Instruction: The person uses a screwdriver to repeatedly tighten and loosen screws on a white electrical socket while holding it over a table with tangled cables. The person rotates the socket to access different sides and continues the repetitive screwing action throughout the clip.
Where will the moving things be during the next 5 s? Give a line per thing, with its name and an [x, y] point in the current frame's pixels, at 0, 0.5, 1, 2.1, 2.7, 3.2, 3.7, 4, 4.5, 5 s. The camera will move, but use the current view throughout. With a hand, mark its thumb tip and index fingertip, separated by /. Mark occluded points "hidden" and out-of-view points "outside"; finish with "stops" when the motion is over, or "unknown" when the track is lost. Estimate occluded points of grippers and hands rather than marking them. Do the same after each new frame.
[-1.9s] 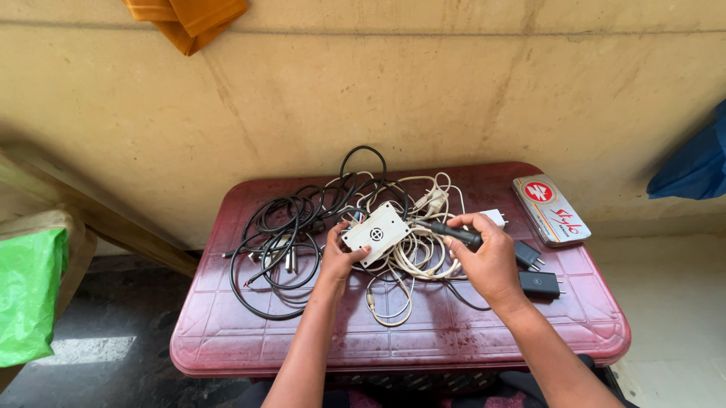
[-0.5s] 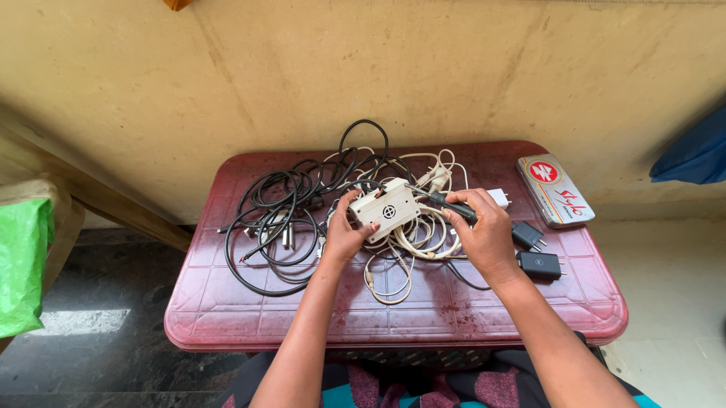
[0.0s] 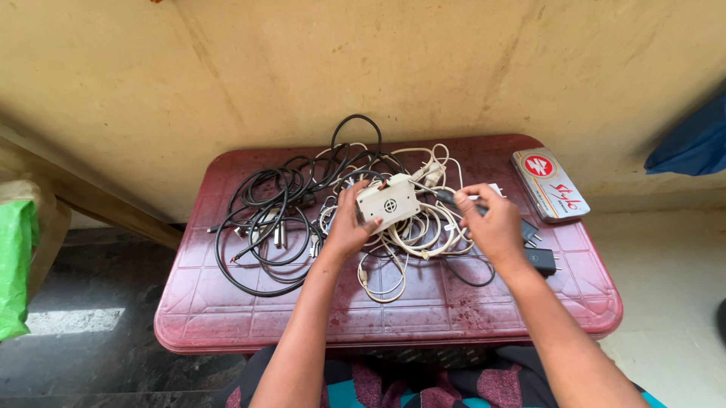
white electrical socket box: [388, 203] [393, 207] [391, 207] [396, 207] [402, 205] [387, 203] [388, 202] [390, 203] [390, 203] [373, 189]
black-handled screwdriver: [451, 198] [449, 198] [451, 200] [406, 221] [422, 220] [414, 233] [416, 236] [410, 234] [411, 233] [458, 202]
left hand: [380, 221]/[367, 182] [384, 229]/[372, 193] [383, 228]/[370, 191] [388, 232]/[372, 188] [395, 230]/[379, 189] [383, 218]/[362, 191] [383, 225]/[365, 189] [385, 227]/[366, 190] [385, 228]/[363, 186] [368, 206]/[350, 184]
right hand: [457, 197]/[460, 196] [452, 205]/[460, 194] [474, 198]/[462, 194] [420, 240]/[406, 218] [427, 227]/[422, 215] [424, 248]/[422, 228] [419, 244]/[418, 228] [412, 243]/[412, 228] [413, 237]/[412, 225] [465, 206]/[461, 197]

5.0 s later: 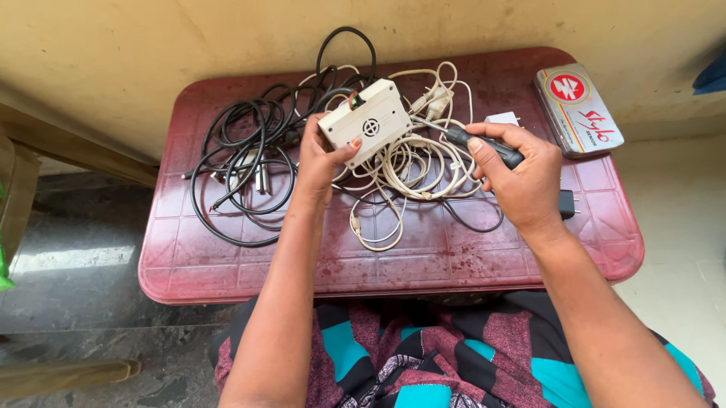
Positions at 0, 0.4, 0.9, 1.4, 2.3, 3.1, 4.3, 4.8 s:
white electrical socket box: [365, 124] [363, 119] [361, 117] [361, 111] [355, 112] [375, 114] [364, 167] [308, 124]
black-handled screwdriver: [463, 138] [458, 140] [454, 143] [447, 139] [436, 147] [447, 141] [396, 186] [435, 150]
left hand: [360, 145]/[339, 118] [355, 142]/[336, 114] [353, 141]/[330, 112] [363, 149]/[331, 117] [350, 130]/[325, 106] [367, 147]/[344, 119] [370, 173]/[346, 128] [302, 121]/[270, 93]
right hand: [472, 143]/[468, 132] [464, 145]/[466, 133] [460, 149]/[463, 133] [468, 144]/[453, 134] [442, 159]/[439, 134] [456, 168]/[456, 134] [401, 206]/[401, 172] [445, 165]/[433, 140]

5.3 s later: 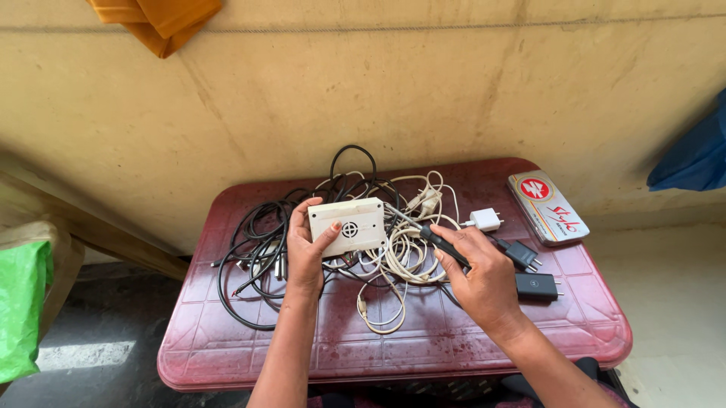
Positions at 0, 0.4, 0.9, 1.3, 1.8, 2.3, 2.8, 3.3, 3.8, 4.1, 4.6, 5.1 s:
white electrical socket box: [347, 227] [351, 227] [354, 217] [367, 216] [344, 215] [367, 214] [365, 209] [327, 206] [345, 208] [347, 208] [354, 207] [344, 204]
black-handled screwdriver: [429, 235] [424, 236] [426, 239] [437, 232] [417, 250] [438, 248] [424, 243] [467, 226] [428, 243] [425, 243] [426, 244] [418, 237]
left hand: [339, 226]/[318, 200] [348, 230]/[324, 203] [365, 241]/[331, 199] [373, 229]/[355, 211] [333, 217]/[327, 215] [356, 220]/[348, 210] [363, 225]/[345, 206] [313, 214]/[310, 203] [330, 214]/[323, 200] [335, 214]/[326, 202] [352, 229]/[332, 201] [340, 221]/[321, 201]
right hand: [437, 252]/[435, 226] [432, 254]/[429, 228] [435, 251]/[435, 226] [447, 246]/[438, 224] [443, 273]/[421, 243] [443, 264]/[442, 238] [431, 263]/[429, 235] [463, 235]/[463, 217] [430, 254]/[431, 232] [427, 254]/[429, 233] [432, 254]/[427, 236] [424, 250]/[424, 227]

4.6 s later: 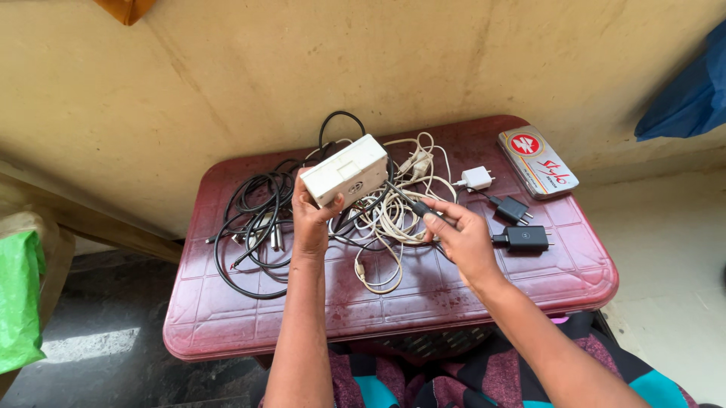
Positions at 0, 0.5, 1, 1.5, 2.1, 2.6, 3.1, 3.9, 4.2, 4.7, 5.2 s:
white electrical socket box: [346, 176] [335, 174] [313, 175] [336, 181] [327, 178] [323, 176] [407, 217] [437, 176] [399, 194] [357, 189] [374, 197]
black-handled screwdriver: [421, 209] [413, 201] [431, 197] [409, 194] [398, 208] [449, 177] [452, 223] [489, 184] [454, 190] [438, 193] [439, 196]
left hand: [345, 198]/[323, 171] [332, 191]/[312, 172] [291, 183]/[294, 168] [319, 187]/[314, 174] [314, 186]/[304, 171] [314, 187]/[299, 172] [394, 238]/[412, 209] [408, 210]/[399, 185] [399, 213]/[387, 189] [358, 205]/[344, 188] [370, 214]/[361, 190]
right hand: [427, 218]/[421, 201] [419, 214]/[418, 191] [433, 207]/[436, 185] [417, 215]/[417, 186] [409, 223]/[405, 193] [449, 190]/[445, 181] [445, 194]/[436, 210] [478, 180]/[474, 170] [435, 194]/[434, 181] [447, 213]/[448, 186] [444, 208]/[460, 202]

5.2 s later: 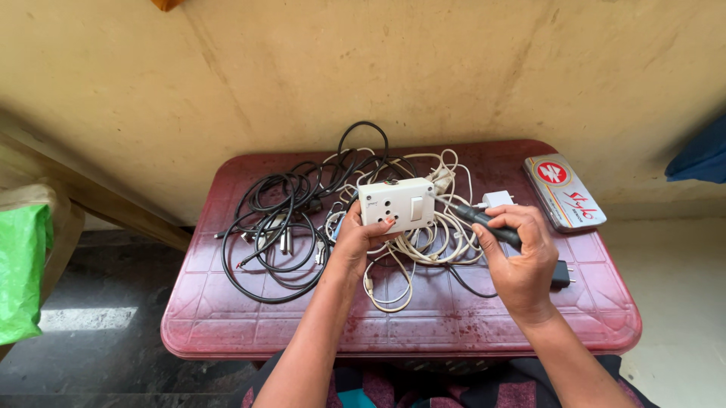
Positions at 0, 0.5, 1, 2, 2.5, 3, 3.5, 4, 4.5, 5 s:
black-handled screwdriver: [472, 214] [477, 211] [474, 210] [466, 192] [471, 193] [446, 179] [459, 187] [465, 191] [464, 187] [454, 194]
right hand: [475, 226]/[494, 223] [480, 223]/[499, 221] [477, 222]/[495, 216] [481, 199]/[489, 189] [485, 191]/[497, 176] [466, 186]/[452, 147] [490, 191]/[485, 157] [482, 184]/[495, 187] [487, 191]/[490, 177] [472, 198]/[475, 184]

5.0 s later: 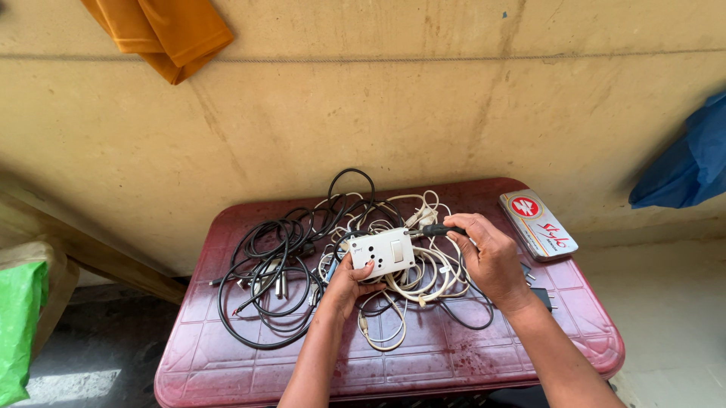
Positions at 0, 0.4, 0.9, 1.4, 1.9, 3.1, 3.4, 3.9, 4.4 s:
right hand: [450, 233]/[451, 221] [461, 232]/[460, 206] [459, 217]/[469, 222] [467, 210]/[466, 207] [460, 212]/[463, 195] [461, 220]/[461, 198] [464, 213]/[468, 202] [461, 209]/[459, 201] [444, 225]/[440, 211]

